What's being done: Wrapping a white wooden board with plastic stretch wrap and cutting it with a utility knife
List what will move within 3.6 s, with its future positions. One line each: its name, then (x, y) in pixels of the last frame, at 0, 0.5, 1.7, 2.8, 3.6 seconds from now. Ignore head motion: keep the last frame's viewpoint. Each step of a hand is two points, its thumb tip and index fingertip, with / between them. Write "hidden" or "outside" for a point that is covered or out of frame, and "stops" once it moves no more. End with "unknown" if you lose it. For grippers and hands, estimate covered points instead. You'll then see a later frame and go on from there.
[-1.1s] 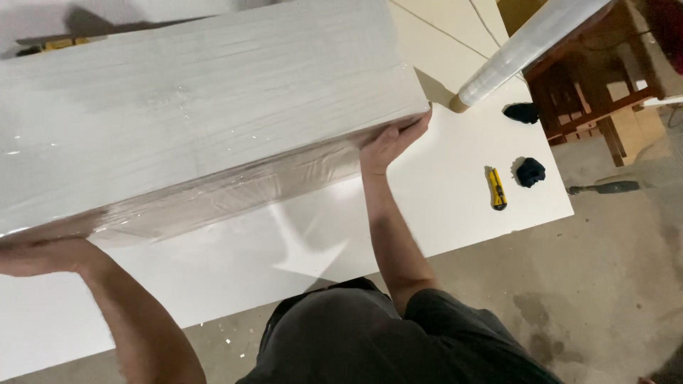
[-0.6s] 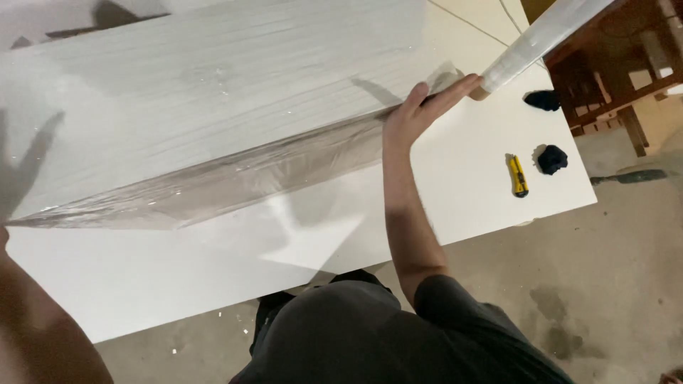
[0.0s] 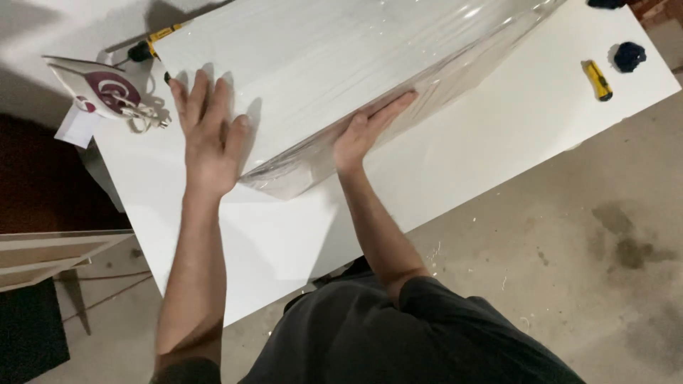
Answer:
white wooden board wrapped in plastic film: (357, 64) (331, 78) (338, 78) (313, 90) (354, 54)
left hand: (241, 120)/(225, 84) (271, 126)/(272, 91) (272, 124)/(275, 93) (154, 240)/(152, 232) (273, 195)/(279, 199)
right hand: (373, 114)/(415, 98) (269, 173)/(320, 132) (340, 173)/(339, 171) (469, 103)/(469, 102) outside

